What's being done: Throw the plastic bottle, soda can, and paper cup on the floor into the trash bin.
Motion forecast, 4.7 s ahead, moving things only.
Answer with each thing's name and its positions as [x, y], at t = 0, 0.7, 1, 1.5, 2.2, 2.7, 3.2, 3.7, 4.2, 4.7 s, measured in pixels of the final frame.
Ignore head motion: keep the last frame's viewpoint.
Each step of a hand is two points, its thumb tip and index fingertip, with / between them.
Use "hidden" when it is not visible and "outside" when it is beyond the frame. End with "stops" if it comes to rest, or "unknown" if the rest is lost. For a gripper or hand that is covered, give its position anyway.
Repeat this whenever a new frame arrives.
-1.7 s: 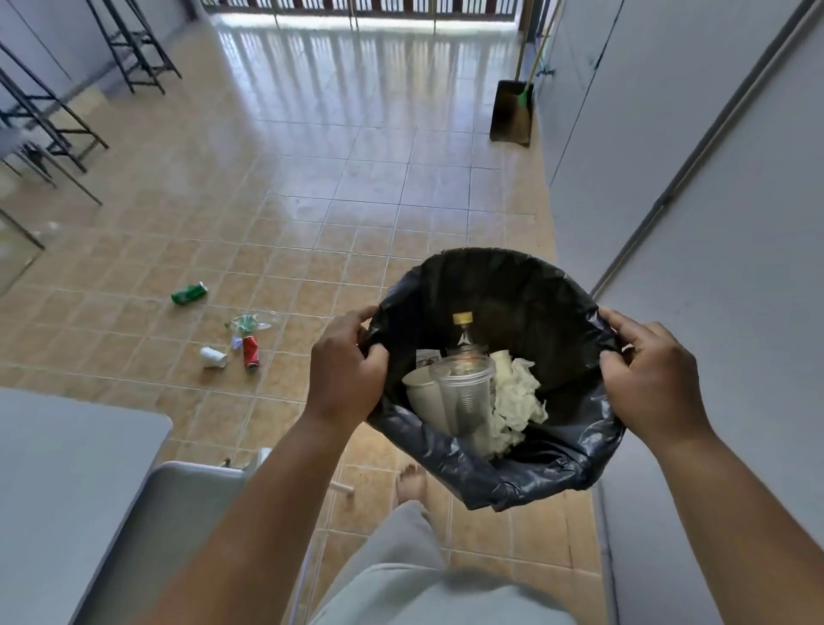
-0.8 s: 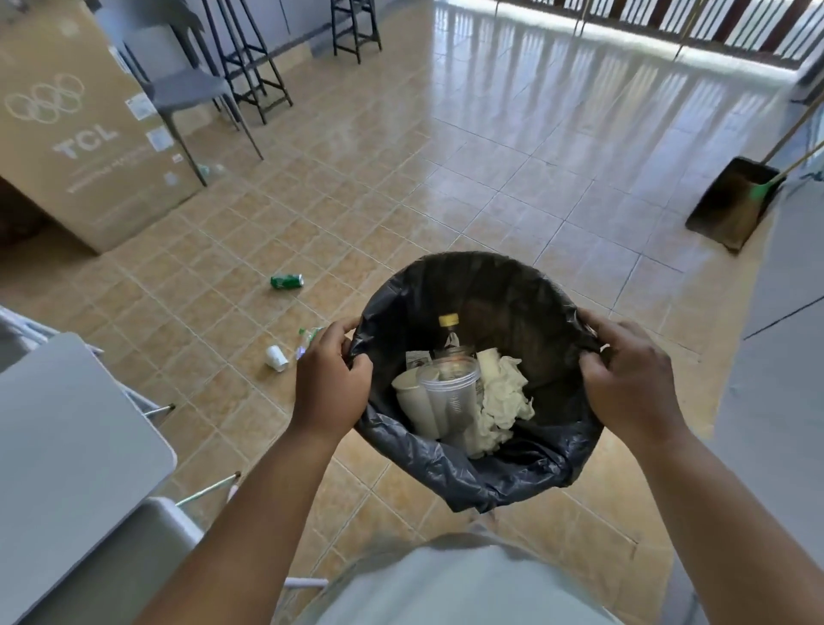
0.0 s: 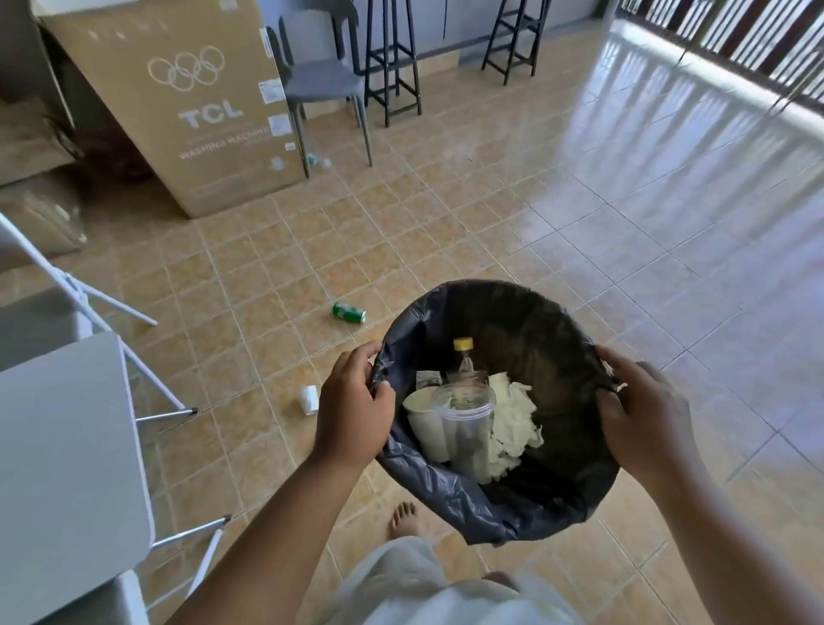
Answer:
trash bin with black liner: [496, 407] [455, 314] [434, 329] [402, 332] [397, 333] stops
clear plastic bottle with green label: [362, 393] [362, 393] [362, 393] [362, 393] [362, 393] [362, 393] [362, 393] [362, 393] [365, 396] [316, 335]
left hand: [379, 379]/[379, 341] [389, 334]/[377, 303] [387, 349]/[377, 326] [365, 342]/[364, 329] [358, 338]/[351, 323] [357, 337]/[352, 320] [360, 338]/[352, 321] [351, 373]/[344, 378] [352, 385]/[343, 381] [303, 334]/[293, 331]
right hand: [604, 396]/[592, 350] [509, 289]/[496, 268] [475, 311]/[466, 295] [433, 314]/[426, 302] [417, 315]/[417, 296] [415, 320]/[415, 298] stops

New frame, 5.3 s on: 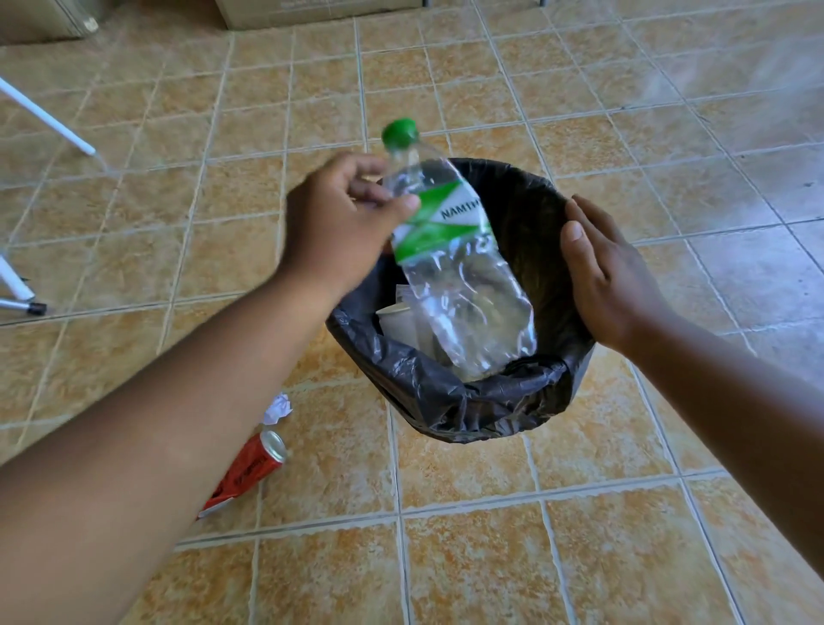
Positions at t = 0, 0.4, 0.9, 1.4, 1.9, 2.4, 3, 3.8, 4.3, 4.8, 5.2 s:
trash bin with black liner: [466, 302] [468, 300] [455, 302] [387, 321] [378, 322] stops
clear plastic bottle with green label: [457, 258] [416, 319] stops
red Coca-Cola can: [243, 470] [243, 470] [243, 470] [243, 470] [243, 470] [231, 475] [75, 274] [311, 291] stops
crumpled white paper ball: [276, 408] [276, 408] [276, 408] [276, 408] [276, 408] [276, 408] [276, 408] [276, 408] [276, 408] [274, 406] [264, 392]
left hand: [414, 200]/[391, 167] [426, 252]/[417, 211] [326, 272]/[339, 202] [251, 291]/[265, 216] [212, 276]/[216, 256] [236, 507]/[227, 456] [82, 294]/[93, 274] [295, 260]/[273, 228] [251, 247]/[263, 229] [269, 419]/[282, 398] [257, 392]/[269, 392]
right hand: [568, 224]/[568, 196] [566, 227]/[569, 196] [540, 239]/[565, 199] [454, 270]/[492, 215] [446, 281]/[484, 213] stops

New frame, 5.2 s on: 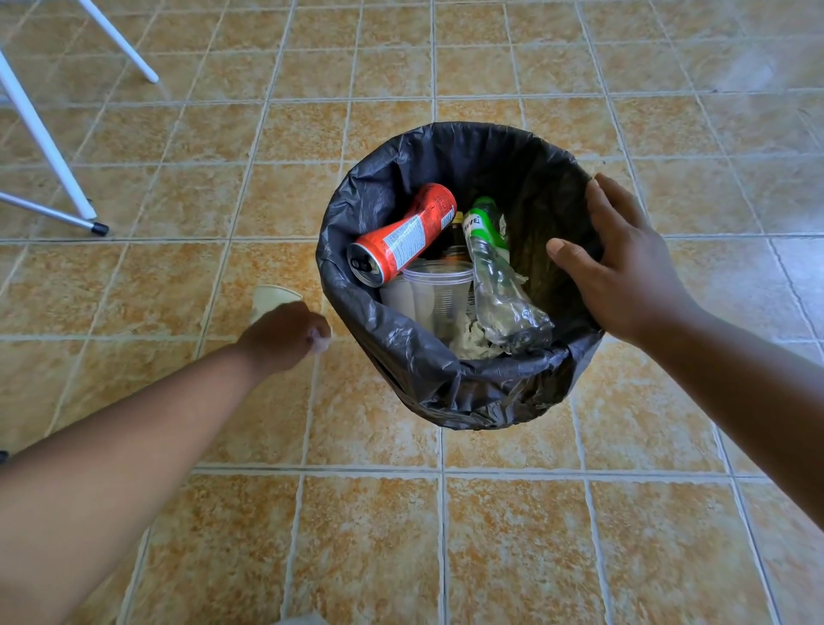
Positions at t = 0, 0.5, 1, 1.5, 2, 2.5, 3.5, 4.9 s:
trash bin with black liner: [461, 274] [460, 276] [461, 275] [461, 274] [461, 273] [460, 275] [463, 275] [651, 219]
red Coca-Cola can: [402, 235] [402, 235] [402, 235] [402, 235] [402, 235] [402, 235] [402, 235] [596, 164]
crumpled white paper ball: [317, 338] [379, 180] [487, 326] [487, 326] [487, 326] [487, 326] [487, 326] [661, 266]
white paper cup: [272, 304] [272, 304] [272, 304] [272, 304] [274, 311] [260, 126] [427, 269] [628, 197]
left hand: [315, 336]/[326, 338] [370, 187]/[364, 150] [338, 183]/[339, 185] [269, 292]/[249, 293] [278, 326]/[246, 317] [266, 152]/[239, 131] [359, 192]/[352, 165] [547, 149]/[534, 115]
right hand: [554, 236]/[597, 174] [553, 238]/[597, 175] [553, 240]/[597, 176] [554, 237]/[598, 174] [556, 236]/[598, 174] [554, 237]/[597, 176] [556, 239]/[597, 176] [775, 213]/[796, 168]

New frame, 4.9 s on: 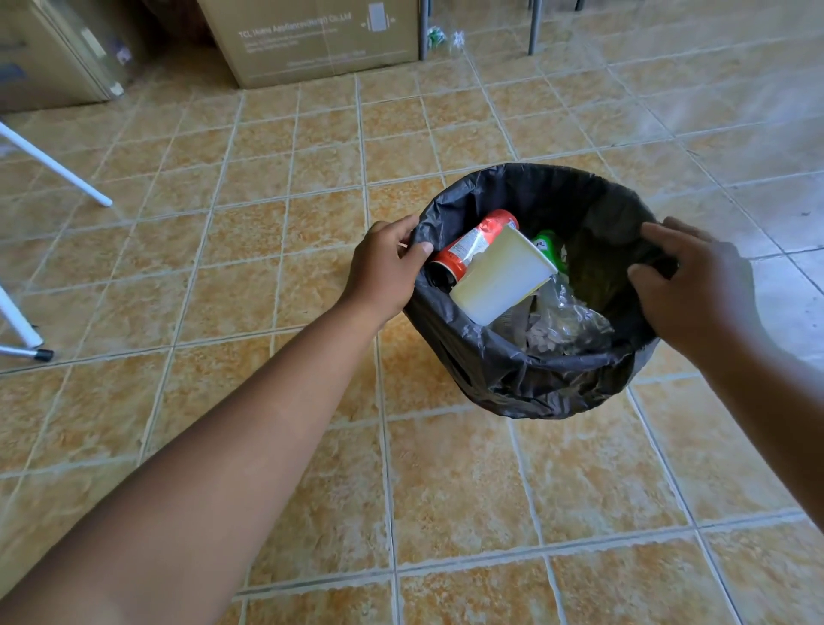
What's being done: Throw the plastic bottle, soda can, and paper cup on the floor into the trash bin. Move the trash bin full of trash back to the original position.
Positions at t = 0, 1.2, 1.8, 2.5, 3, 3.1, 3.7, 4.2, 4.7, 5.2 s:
clear plastic bottle with green label: [561, 299] [561, 299] [561, 299] [561, 299] [561, 299] [561, 299] [544, 300] hidden hidden hidden
red Coca-Cola can: [471, 247] [481, 243] [481, 243] [481, 243] [481, 243] [481, 243] [461, 253] outside hidden hidden
white paper cup: [501, 276] [499, 282] [499, 282] [499, 282] [499, 282] [499, 282] [488, 299] hidden hidden hidden
green Sprite can: hidden [373, 268] [355, 279] [552, 206] [589, 271] [589, 271] [581, 272] hidden hidden hidden
left hand: [426, 240]/[413, 211] [397, 296]/[389, 271] [368, 304]/[344, 291] [576, 194]/[526, 190] [518, 183]/[508, 201] [462, 191]/[456, 193] [401, 242]/[403, 241] unknown
right hand: [635, 272]/[644, 229] [624, 281]/[645, 221] [627, 276]/[645, 218] [633, 252]/[654, 197] [637, 242]/[660, 198] [630, 249]/[658, 199] [670, 256]/[655, 216] unknown

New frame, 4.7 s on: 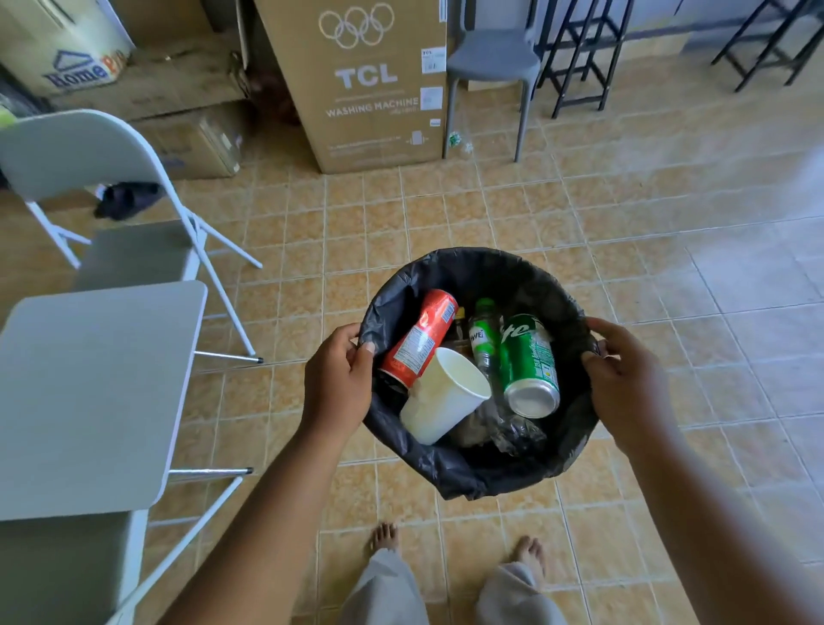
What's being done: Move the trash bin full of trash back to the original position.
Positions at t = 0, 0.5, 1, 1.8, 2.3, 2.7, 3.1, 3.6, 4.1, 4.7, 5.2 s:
trash bin with black liner: [476, 371] [525, 373] [447, 259] [308, 101] [250, 32] [182, 13] outside outside outside outside outside
clear plastic bottle with green label: [492, 374] [546, 373] [461, 252] [317, 90] [256, 18] [184, 1] outside outside outside outside outside
red Coca-Cola can: [418, 340] [448, 335] [383, 239] [262, 100] [211, 44] [149, 29] [88, 6] outside outside outside outside
white paper cup: [444, 394] [486, 398] [414, 277] [283, 113] [235, 45] [168, 26] [107, 3] outside outside outside outside
green Sprite can: [528, 365] [589, 361] [498, 241] [342, 79] [275, 6] outside outside outside outside outside outside
left hand: [367, 340]/[364, 326] [388, 335]/[382, 317] [328, 239]/[324, 227] [215, 98]/[215, 95] [169, 43]/[164, 45] [111, 31]/[108, 33] [47, 2]/[46, 1] outside outside outside outside
right hand: [589, 359]/[582, 320] [657, 344]/[646, 294] [546, 219]/[533, 182] [377, 65]/[357, 33] outside outside outside outside outside outside outside

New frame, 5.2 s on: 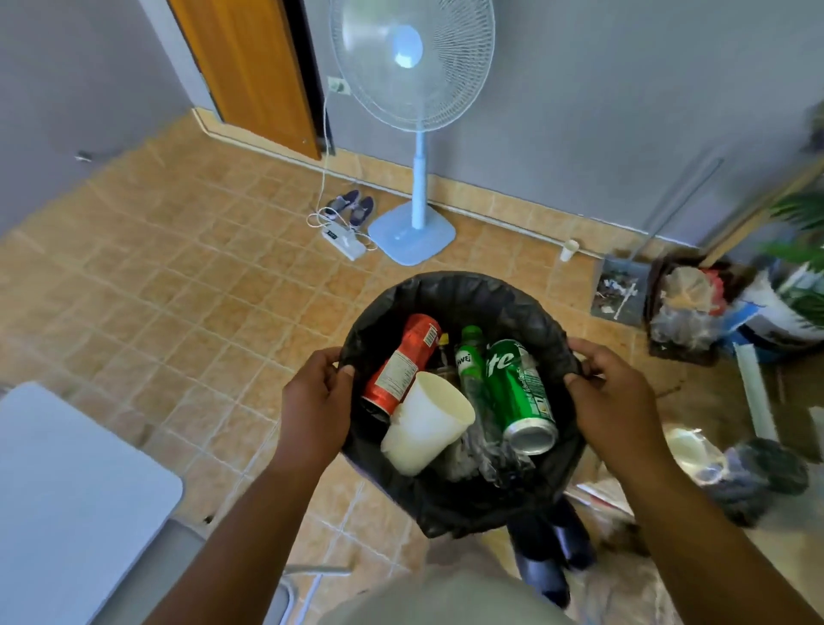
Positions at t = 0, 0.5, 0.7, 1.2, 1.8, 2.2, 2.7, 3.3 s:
trash bin with black liner: [461, 402] [343, 296] [271, 281] [115, 254] [111, 276] [163, 349] [190, 392] [187, 402]
clear plastic bottle with green label: [479, 401] [354, 289] [281, 273] [128, 245] [116, 269] [168, 342] [195, 386] [192, 394]
red Coca-Cola can: [400, 365] [281, 293] [211, 282] [57, 260] [66, 298] [137, 370] [170, 410] [168, 421]
white paper cup: [426, 423] [323, 324] [252, 308] [101, 280] [110, 297] [170, 365] [198, 406] [195, 415]
green Sprite can: [519, 396] [381, 271] [305, 255] [150, 229] [129, 253] [174, 328] [200, 373] [196, 381]
left hand: [347, 367]/[353, 356] [235, 313]/[233, 302] [164, 301]/[163, 292] [16, 289]/[6, 273] [52, 332]/[38, 318] [147, 402]/[124, 398] [179, 439]/[159, 438] [179, 445]/[161, 449]
right hand: [566, 375]/[560, 344] [411, 247]/[397, 227] [335, 232]/[321, 214] [188, 211]/[174, 195] [154, 239]/[135, 231] [188, 312]/[170, 306] [207, 357]/[194, 355] [203, 365]/[189, 363]

